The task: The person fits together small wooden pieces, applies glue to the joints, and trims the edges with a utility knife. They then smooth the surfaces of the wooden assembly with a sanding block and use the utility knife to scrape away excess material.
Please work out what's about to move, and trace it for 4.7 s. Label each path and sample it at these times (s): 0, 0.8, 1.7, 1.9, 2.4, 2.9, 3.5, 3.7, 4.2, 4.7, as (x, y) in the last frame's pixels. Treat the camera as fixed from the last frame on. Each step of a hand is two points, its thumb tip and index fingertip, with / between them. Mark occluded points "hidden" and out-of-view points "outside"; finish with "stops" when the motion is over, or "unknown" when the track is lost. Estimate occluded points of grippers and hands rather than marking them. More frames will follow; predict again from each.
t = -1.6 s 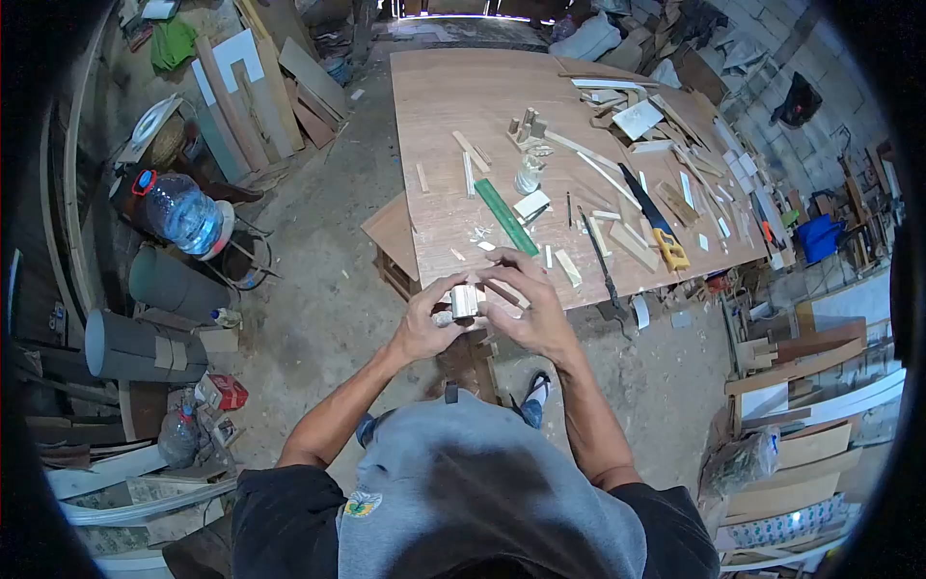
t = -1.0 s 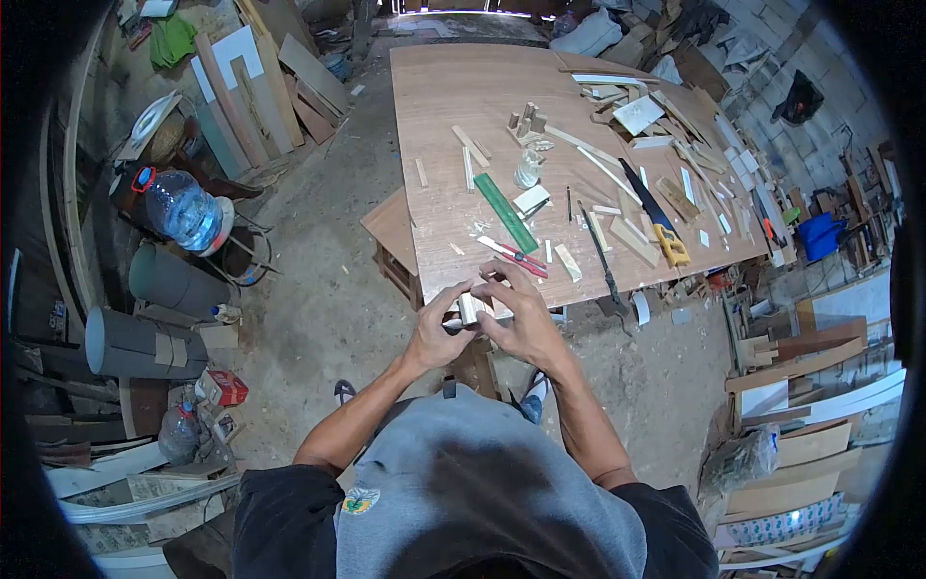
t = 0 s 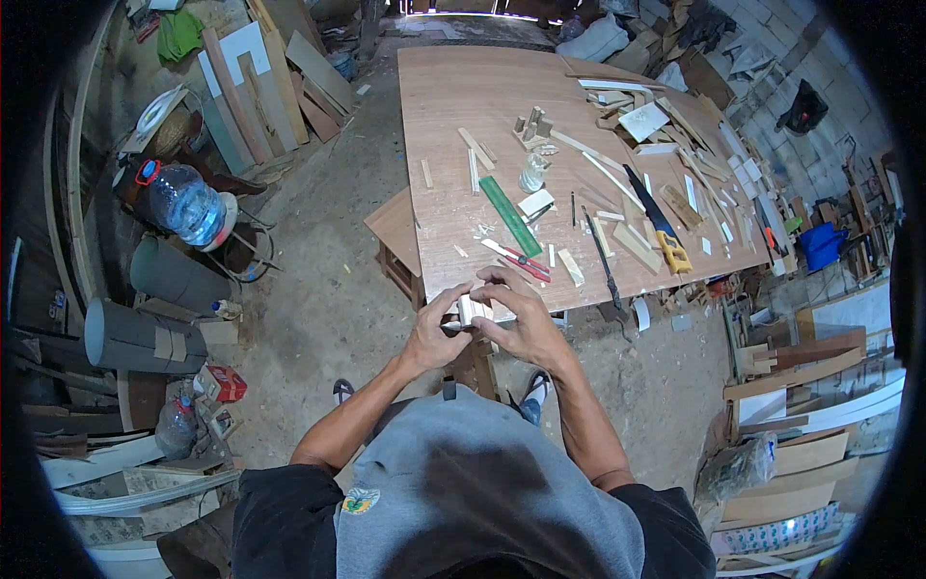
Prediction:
small wooden model assembly: (467, 310) (469, 313) (466, 316) (461, 319) (454, 322) (455, 326) (451, 328) (453, 321) (450, 270) (444, 268)
tiny wooden strip: hidden (484, 305) (480, 309) (476, 312) hidden hidden hidden hidden (531, 330) (469, 297)
left hand: (468, 333)/(469, 285) (474, 329)/(464, 287) (461, 329)/(454, 289) (456, 333)/(449, 288) (449, 342)/(451, 290) (449, 345)/(456, 295) (448, 344)/(455, 295) (446, 339)/(454, 293) (436, 279)/(447, 252) (431, 311)/(422, 295)
right hand: (482, 323)/(479, 297) (492, 339)/(494, 321) (480, 341)/(479, 321) (490, 337)/(479, 318) (479, 332)/(472, 321) (474, 336)/(473, 325) (476, 339)/(468, 330) (480, 333)/(474, 324) (533, 332)/(532, 325) (464, 296)/(465, 294)

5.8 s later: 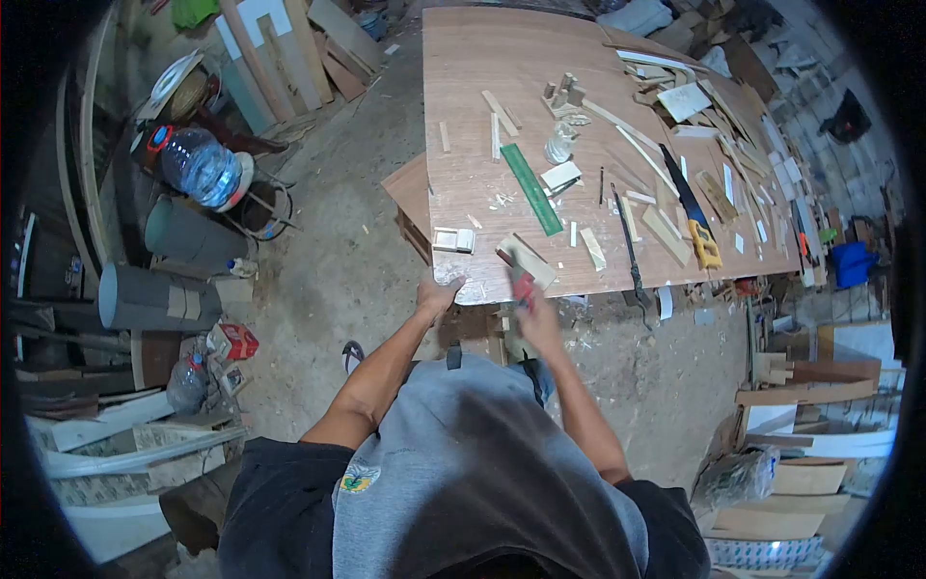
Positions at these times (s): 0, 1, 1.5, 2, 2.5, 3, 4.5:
red utility knife: (519, 281) (479, 303) (480, 305) (478, 306) (478, 300) (478, 305) (544, 234)
left hand: (464, 280)/(450, 272) (462, 278)/(448, 268) (469, 281)/(456, 280) (468, 281)/(455, 282) (468, 279)/(457, 279) (469, 282)/(450, 286) (467, 284)/(468, 278)
right hand: (518, 308)/(524, 290) (475, 324)/(486, 318) (475, 325)/(484, 317) (472, 324)/(483, 318) (473, 319)/(485, 313) (471, 323)/(481, 317) (564, 239)/(568, 221)

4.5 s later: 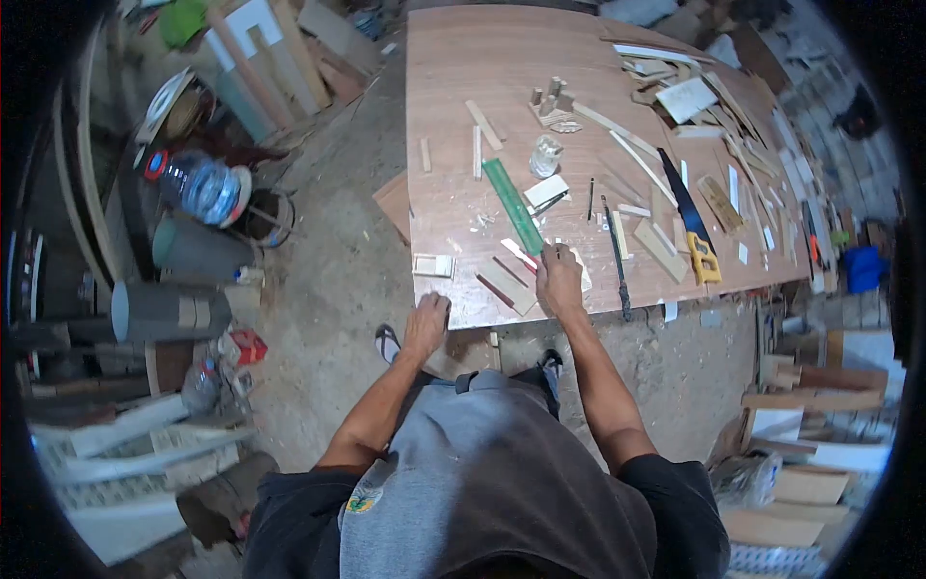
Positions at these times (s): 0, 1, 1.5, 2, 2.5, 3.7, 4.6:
thin glue applicator stick: (548, 148) (548, 149) (571, 162) (538, 209) (541, 211) (544, 214) (524, 175)
tiny wooden strip: hidden hidden (453, 210) (507, 195) (503, 205) (502, 208) (508, 213)
left hand: (446, 311)/(447, 303) (431, 239)/(430, 232) (454, 212)/(453, 201) (507, 200)/(507, 191) (502, 208)/(504, 204) (504, 214)/(502, 202) (507, 217)/(504, 204)
right hand: (541, 265)/(547, 246) (553, 140)/(553, 139) (601, 178)/(595, 169) (570, 221)/(570, 208) (581, 227)/(582, 210) (585, 227)/(586, 215) (518, 219)/(522, 207)

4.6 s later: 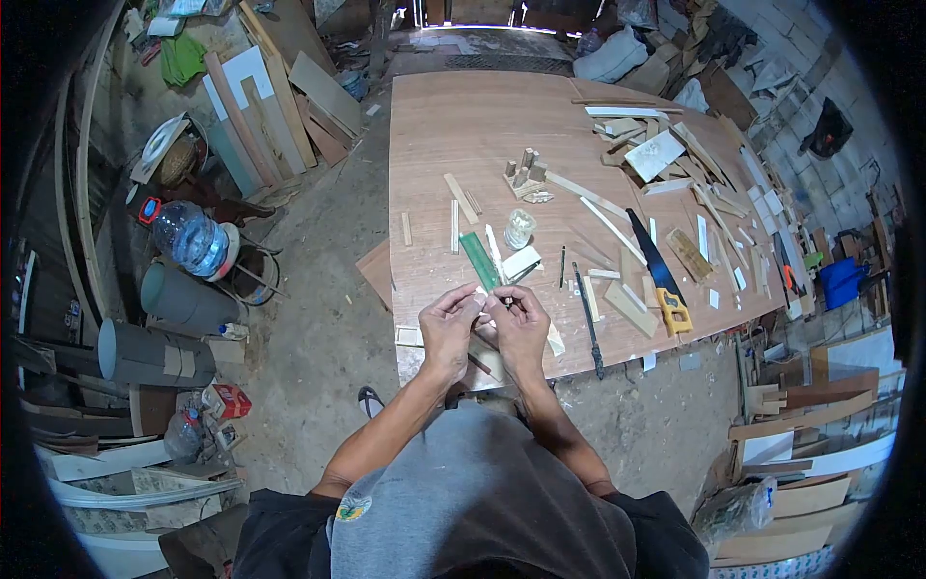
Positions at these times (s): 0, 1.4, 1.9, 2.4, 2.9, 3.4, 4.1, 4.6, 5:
thin glue applicator stick: (496, 256) (499, 302) (505, 294) (493, 300) (551, 256) (521, 222) stops
tiny wooden strip: (482, 295) (470, 286) (470, 286) (462, 290) (451, 294) (400, 321) (441, 310) (466, 328) (483, 335)
left hand: (481, 299)/(478, 286) (465, 293)/(465, 283) (463, 293)/(465, 286) (457, 297)/(458, 288) (446, 301)/(446, 292) (397, 329)/(395, 320) (432, 318)/(438, 311) (456, 336)/(468, 330) (459, 357)/(462, 350)
right hand: (491, 301)/(494, 289) (529, 329)/(521, 311) (535, 326)/(530, 307) (533, 330)/(525, 311) (574, 286)/(573, 272) (531, 219)/(526, 215) (451, 321)/(448, 301) (472, 338)/(471, 317) (486, 347)/(486, 325)

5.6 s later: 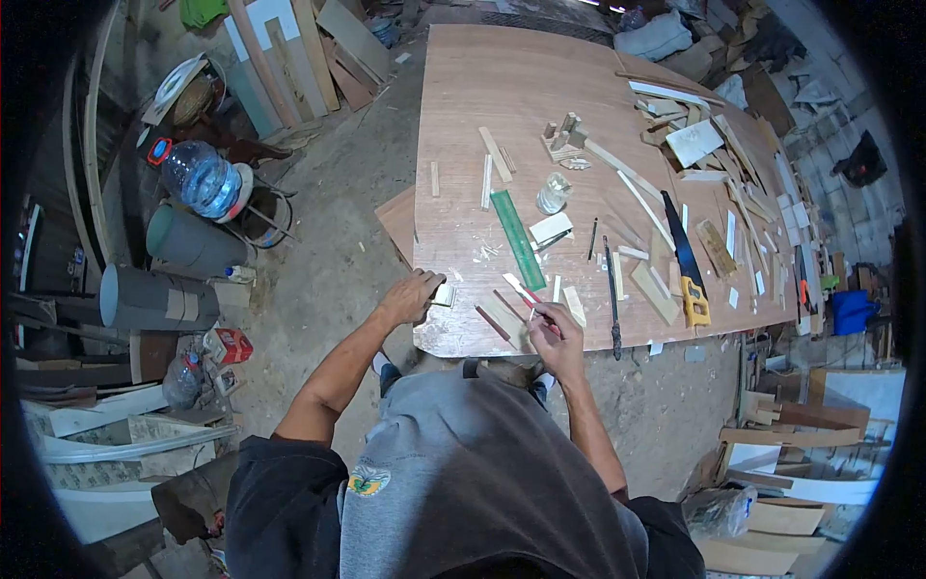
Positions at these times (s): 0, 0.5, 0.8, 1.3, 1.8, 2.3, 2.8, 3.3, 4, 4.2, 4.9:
small wooden model assembly: (438, 294) (470, 284) (472, 282) (474, 287) (473, 286) (471, 280) (470, 292) (472, 297) (473, 290) (471, 294) (484, 289)
tiny wooden strip: (532, 313) (490, 286) (490, 281) (491, 279) (492, 278) (493, 276) (490, 286) (492, 290) (495, 284) (497, 285) (505, 286)
left hand: (425, 307)/(439, 279) (461, 302)/(465, 259) (467, 300)/(473, 253) (472, 302)/(475, 255) (472, 303)/(474, 252) (473, 301)/(466, 249) (472, 304)/(470, 251) (472, 309)/(475, 255) (477, 306)/(476, 250) (477, 308)/(478, 253) (466, 300)/(481, 252)
right hand: (533, 324)/(538, 305) (497, 302)/(496, 280) (497, 295)/(492, 274) (500, 299)/(496, 278) (498, 301)/(493, 281) (506, 297)/(498, 274) (493, 305)/(492, 283) (495, 306)/(492, 284) (504, 305)/(504, 278) (493, 310)/(496, 281) (511, 291)/(507, 270)

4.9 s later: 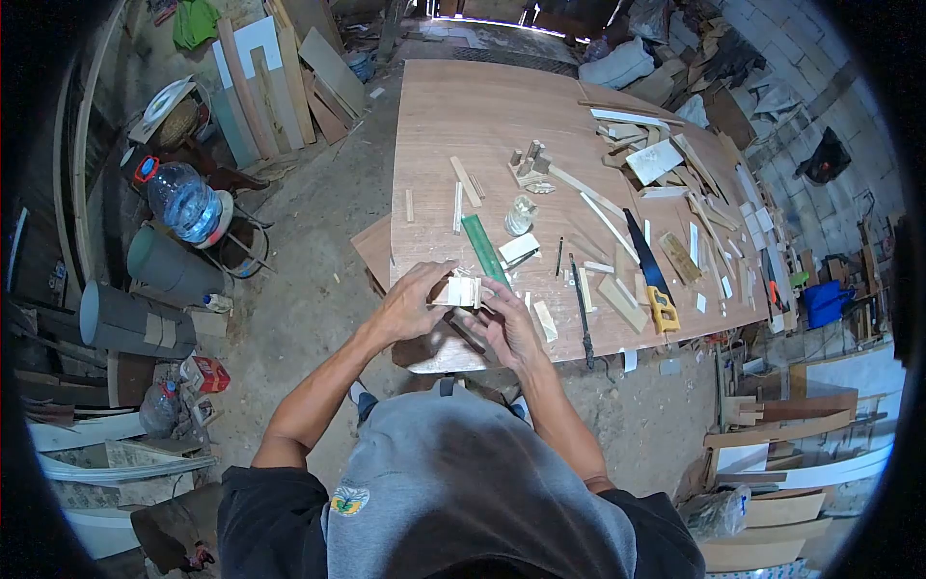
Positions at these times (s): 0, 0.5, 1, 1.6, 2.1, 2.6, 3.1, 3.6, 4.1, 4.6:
right hand: (484, 295)/(480, 279) (484, 295)/(482, 283) (480, 295)/(478, 284) (485, 302)/(500, 271) (466, 320)/(472, 288) (462, 322)/(471, 305) (491, 313)/(498, 305) (470, 316)/(476, 289) (467, 310)/(472, 288) (468, 309)/(476, 271)

